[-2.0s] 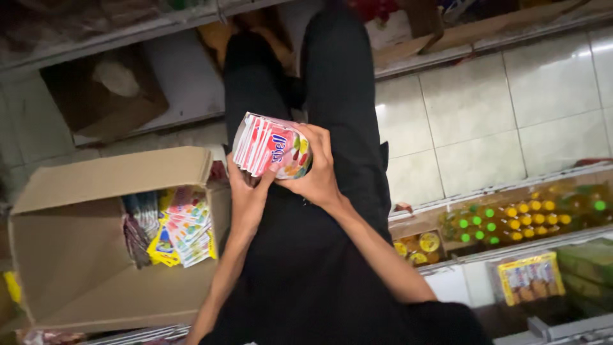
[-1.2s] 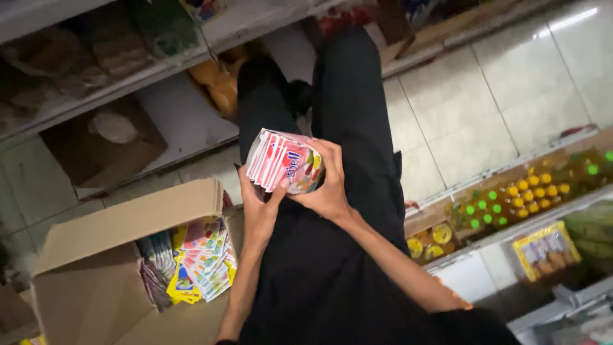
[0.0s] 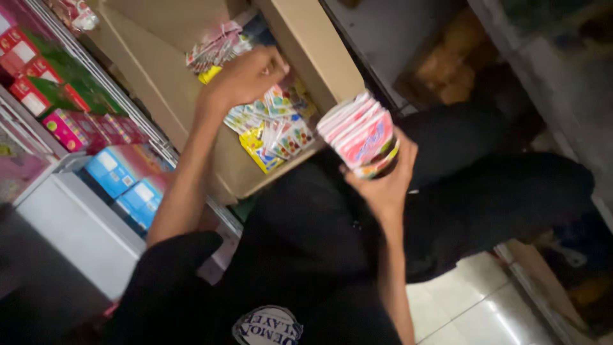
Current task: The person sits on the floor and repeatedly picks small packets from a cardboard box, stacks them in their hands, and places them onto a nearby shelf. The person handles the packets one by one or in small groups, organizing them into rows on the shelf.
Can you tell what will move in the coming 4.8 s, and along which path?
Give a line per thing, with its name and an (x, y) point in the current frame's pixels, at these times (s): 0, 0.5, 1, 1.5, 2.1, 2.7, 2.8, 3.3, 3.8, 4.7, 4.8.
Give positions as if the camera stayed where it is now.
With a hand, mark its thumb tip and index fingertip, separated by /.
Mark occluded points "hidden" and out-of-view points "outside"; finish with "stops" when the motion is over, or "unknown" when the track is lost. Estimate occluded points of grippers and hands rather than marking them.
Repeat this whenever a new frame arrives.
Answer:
stack of pink jelly packets in a small display carton: (360, 137) (356, 145) (372, 147) (416, 162) (400, 161) (409, 154) (417, 156) (420, 159) (418, 157) (388, 152) (387, 151)
pink jelly powder packet: hidden (288, 71) (312, 108) (362, 146) (360, 107) (407, 127) (423, 126) (422, 132) (413, 146) (384, 147) (383, 148)
left hand: (286, 75)/(280, 72) (298, 99)/(296, 96) (308, 100)/(307, 98) (367, 108)/(355, 109) (353, 91)/(347, 96) (414, 156)/(414, 149) (415, 159)/(420, 152) (409, 160)/(432, 148) (406, 159)/(423, 148) (340, 57)/(343, 45) (309, 48)/(312, 40)
right hand: (345, 164)/(392, 126) (341, 172)/(383, 136) (355, 172)/(399, 140) (386, 179)/(440, 160) (374, 181)/(428, 157) (381, 172)/(442, 152) (385, 171)/(446, 152) (390, 173)/(449, 151) (390, 175)/(449, 149) (380, 178)/(419, 143) (377, 179)/(416, 141)

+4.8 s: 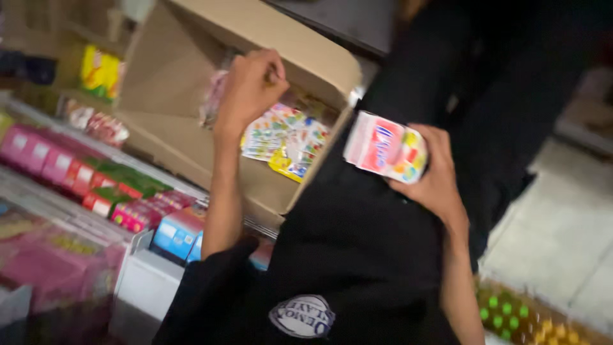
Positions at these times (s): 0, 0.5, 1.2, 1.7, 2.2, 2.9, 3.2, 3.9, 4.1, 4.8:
pink jelly powder packet: hidden (281, 103) (285, 107) (315, 129) (380, 142) (342, 127) (317, 142) (366, 163) (348, 113) (345, 150)
left hand: (281, 85)/(281, 78) (299, 124)/(297, 116) (300, 127)/(299, 127) (321, 112)/(308, 109) (381, 159)/(367, 142) (357, 138)/(361, 129) (353, 136)/(353, 138) (360, 137)/(349, 136) (359, 138)/(345, 142) (340, 104)/(338, 114)
right hand: (389, 178)/(411, 129) (379, 180)/(408, 134) (380, 185)/(408, 139) (381, 186)/(410, 135) (384, 189)/(418, 141) (380, 186)/(414, 139) (379, 187)/(412, 139) (384, 185)/(417, 137) (384, 182)/(417, 135) (383, 180)/(418, 131)

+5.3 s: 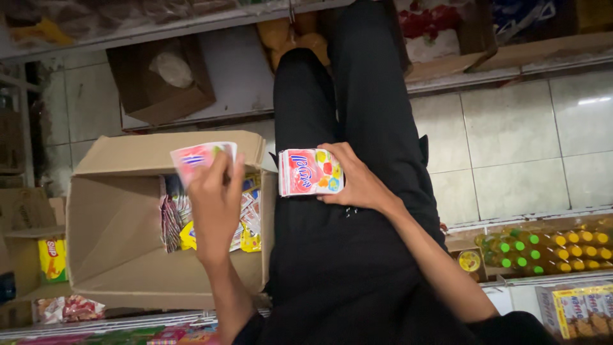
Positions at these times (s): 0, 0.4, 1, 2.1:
pink jelly powder packet: (204, 164) (282, 167) (271, 172) (286, 162)
left hand: (240, 167)/(234, 171) (261, 162)/(249, 171) (251, 165)/(242, 170) (306, 177)/(311, 160)

